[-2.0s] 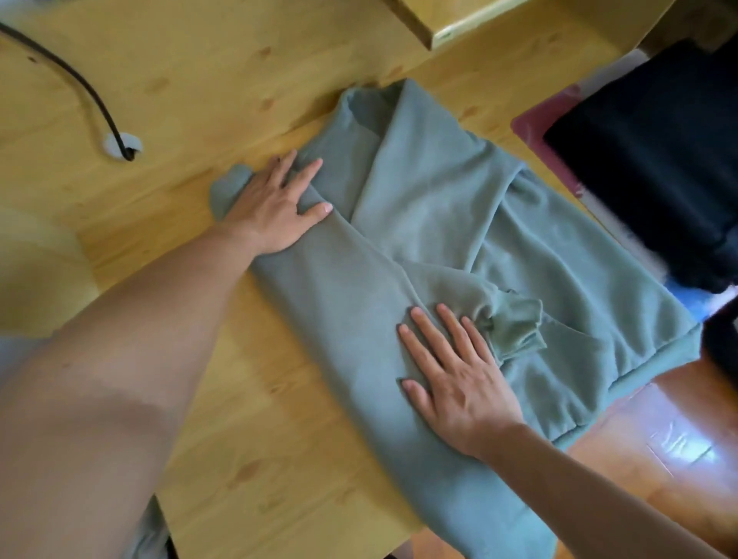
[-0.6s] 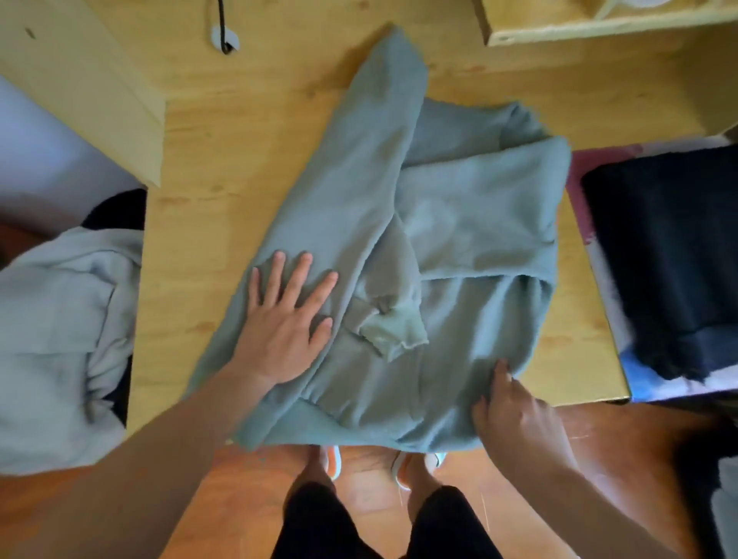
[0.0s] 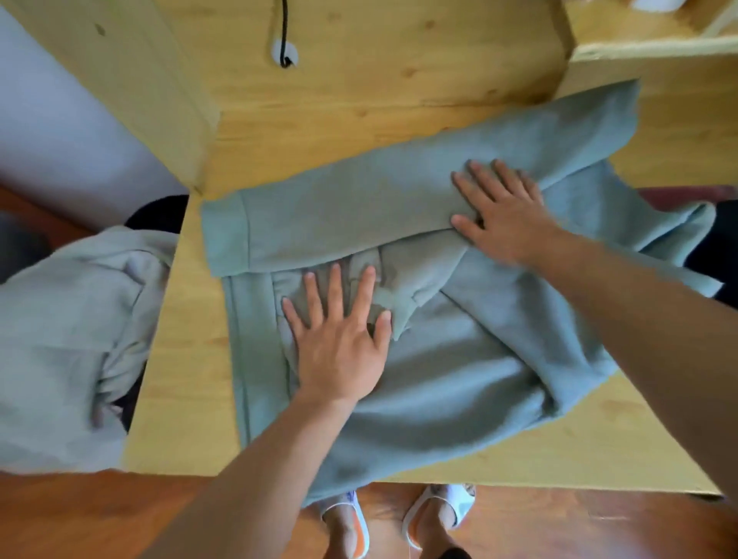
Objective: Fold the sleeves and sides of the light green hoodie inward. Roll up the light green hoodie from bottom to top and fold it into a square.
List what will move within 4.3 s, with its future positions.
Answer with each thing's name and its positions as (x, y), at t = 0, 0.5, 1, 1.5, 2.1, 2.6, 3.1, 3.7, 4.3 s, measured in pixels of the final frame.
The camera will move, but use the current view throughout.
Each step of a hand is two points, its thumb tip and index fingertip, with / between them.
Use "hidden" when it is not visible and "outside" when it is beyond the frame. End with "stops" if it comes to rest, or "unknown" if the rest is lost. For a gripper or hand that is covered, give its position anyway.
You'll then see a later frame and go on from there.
light green hoodie: (427, 288) (381, 310) (374, 319) (371, 323) (368, 321) (371, 342) (396, 319) (410, 319) (410, 320)
left hand: (386, 316)/(371, 272) (290, 312)/(296, 267) (238, 488)/(267, 409) (333, 512)/(363, 469) (274, 482)/(293, 403) (187, 469)/(181, 473) (235, 311)/(233, 300) (377, 333)/(371, 310) (368, 296)/(354, 305)
right hand: (452, 217)/(459, 174) (447, 304)/(450, 256) (444, 530)/(437, 426) (561, 439)/(558, 394) (462, 523)/(476, 430) (542, 480)/(528, 475) (542, 373)/(545, 373) (539, 368)/(540, 363) (429, 335)/(448, 331)

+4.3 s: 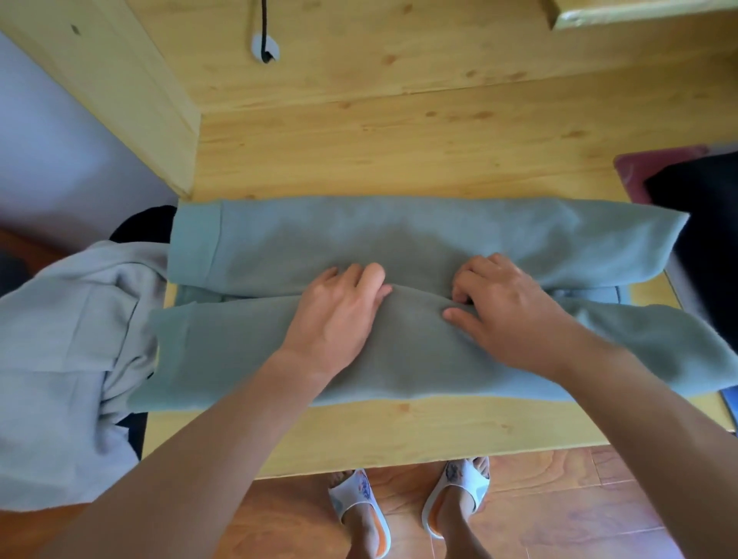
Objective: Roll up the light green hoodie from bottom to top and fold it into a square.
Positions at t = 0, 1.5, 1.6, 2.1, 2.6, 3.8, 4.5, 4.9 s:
light green hoodie: (421, 300) (410, 293) (406, 299) (408, 298) (424, 283) (417, 282) (568, 249) (622, 235)
left hand: (378, 279)/(364, 290) (409, 341)/(407, 291) (409, 342)/(406, 290) (391, 309)/(391, 266) (286, 293)/(279, 263) (179, 230)/(192, 258) (454, 275)/(456, 229) (588, 364)/(547, 259)
right hand: (443, 311)/(461, 305) (436, 285)/(449, 275) (458, 306)/(464, 266) (572, 258)/(582, 229) (424, 277)/(438, 235) (411, 259)/(435, 216) (563, 214)/(561, 223) (705, 207)/(700, 219)

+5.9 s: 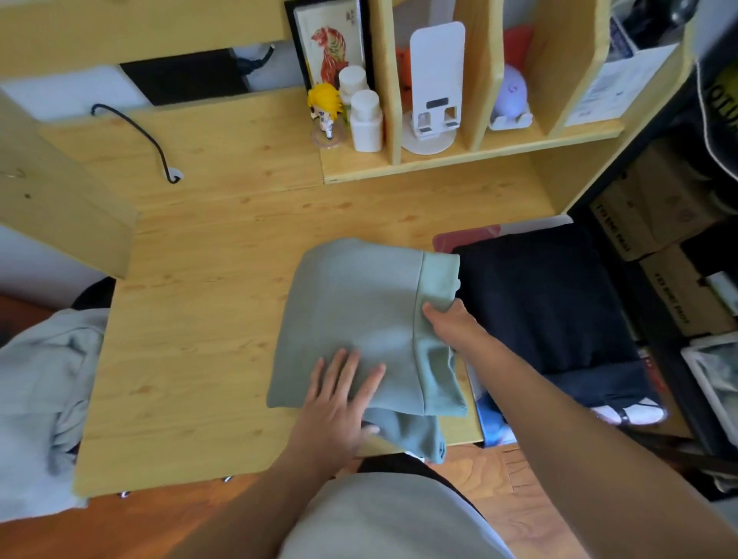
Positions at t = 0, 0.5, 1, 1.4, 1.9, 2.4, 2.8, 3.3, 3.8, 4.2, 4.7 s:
light green hoodie: (367, 332) (349, 326) (327, 342) (325, 335) (331, 325) (326, 325) (329, 328) (328, 329) (330, 331) (330, 324) (324, 332)
left hand: (371, 439)/(378, 373) (356, 421)/(364, 373) (264, 415)/(268, 374) (329, 400)/(338, 414) (247, 373)/(259, 389) (274, 391)/(280, 388) (296, 410)/(308, 415) (312, 393)/(313, 392) (333, 405)/(342, 403) (296, 441)/(293, 402) (285, 419)/(285, 417)
right hand: (423, 302)/(439, 306) (416, 332)/(415, 333) (401, 384)/(394, 385) (390, 293)/(403, 300) (376, 363)/(393, 357) (376, 348)/(379, 354) (377, 341)/(390, 341) (385, 348)/(393, 342) (346, 415)/(334, 358) (347, 373)/(333, 351) (334, 337)/(329, 344)

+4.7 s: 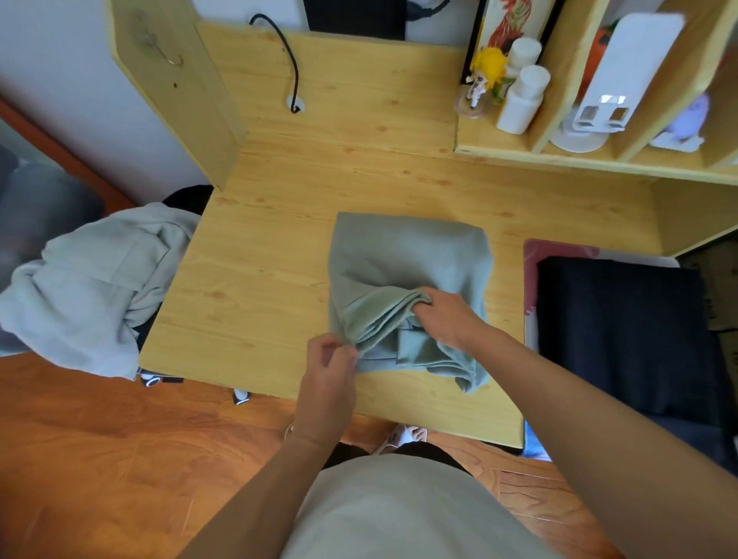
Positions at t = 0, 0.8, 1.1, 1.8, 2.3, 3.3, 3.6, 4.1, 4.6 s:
light green hoodie: (409, 295) (413, 298) (415, 300) (406, 303) (407, 306) (387, 324) (379, 322) (373, 345) (415, 368)
left hand: (349, 363)/(352, 360) (394, 422)/(393, 389) (412, 379)/(420, 384) (394, 351)/(401, 318) (405, 348)/(405, 316) (339, 257)/(338, 225) (319, 374)/(324, 346) (316, 315)/(297, 304) (370, 333)/(384, 335)
right hand: (417, 303)/(407, 308) (425, 353)/(402, 320) (422, 372)/(406, 324) (460, 232)/(468, 225) (419, 282)/(431, 250) (358, 394)/(374, 397) (395, 283)/(410, 251) (413, 352)/(453, 356) (490, 384)/(482, 375)

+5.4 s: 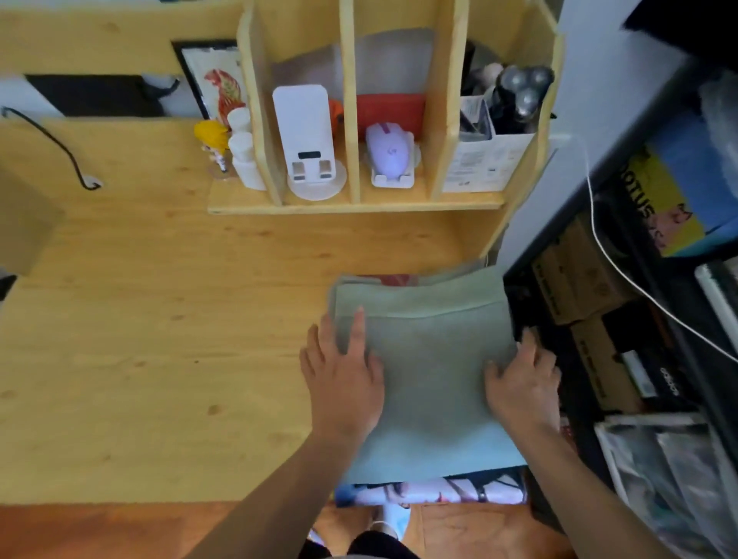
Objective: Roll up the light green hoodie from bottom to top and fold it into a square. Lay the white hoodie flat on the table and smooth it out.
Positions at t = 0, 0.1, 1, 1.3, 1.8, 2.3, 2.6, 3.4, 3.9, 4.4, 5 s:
light green hoodie: (427, 375) (427, 375) (429, 375) (424, 370) (418, 346) (418, 346) (418, 346) hidden hidden hidden hidden
left hand: (369, 352)/(353, 312) (407, 347)/(397, 310) (371, 310)/(368, 305) (393, 339)/(394, 294) (320, 370)/(308, 334) outside outside outside outside outside outside
right hand: (491, 363)/(524, 333) (466, 339)/(485, 298) (488, 304)/(497, 300) (451, 320)/(464, 287) (397, 348)/(400, 308) outside outside outside outside outside outside

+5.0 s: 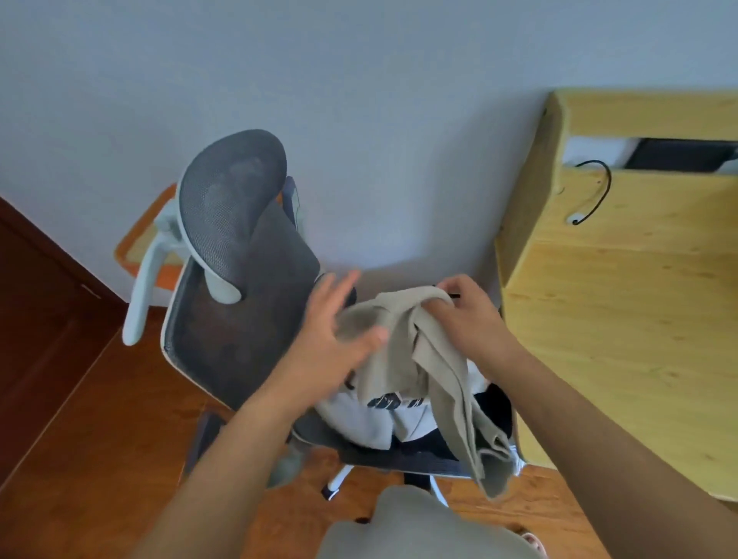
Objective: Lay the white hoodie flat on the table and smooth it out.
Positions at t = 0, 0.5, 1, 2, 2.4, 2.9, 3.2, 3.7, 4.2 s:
off-white top with black print: (415, 357) (428, 356) (436, 357) (363, 344) (384, 339) (412, 348) (425, 359) (437, 378) (452, 423)
left hand: (392, 327)/(360, 265) (386, 350)/(414, 277) (381, 308)/(382, 313) (288, 242)/(305, 242) (281, 246)/(288, 250) (321, 279)/(322, 278) (301, 316)/(313, 308) (364, 500)/(369, 447) outside
right hand: (428, 292)/(431, 293) (422, 299)/(412, 280) (441, 291)/(427, 288) (492, 363)/(487, 356) (537, 335)/(521, 331) (590, 326)/(580, 322) (685, 343)/(646, 318) (703, 401)/(668, 374) (730, 468)/(687, 442)

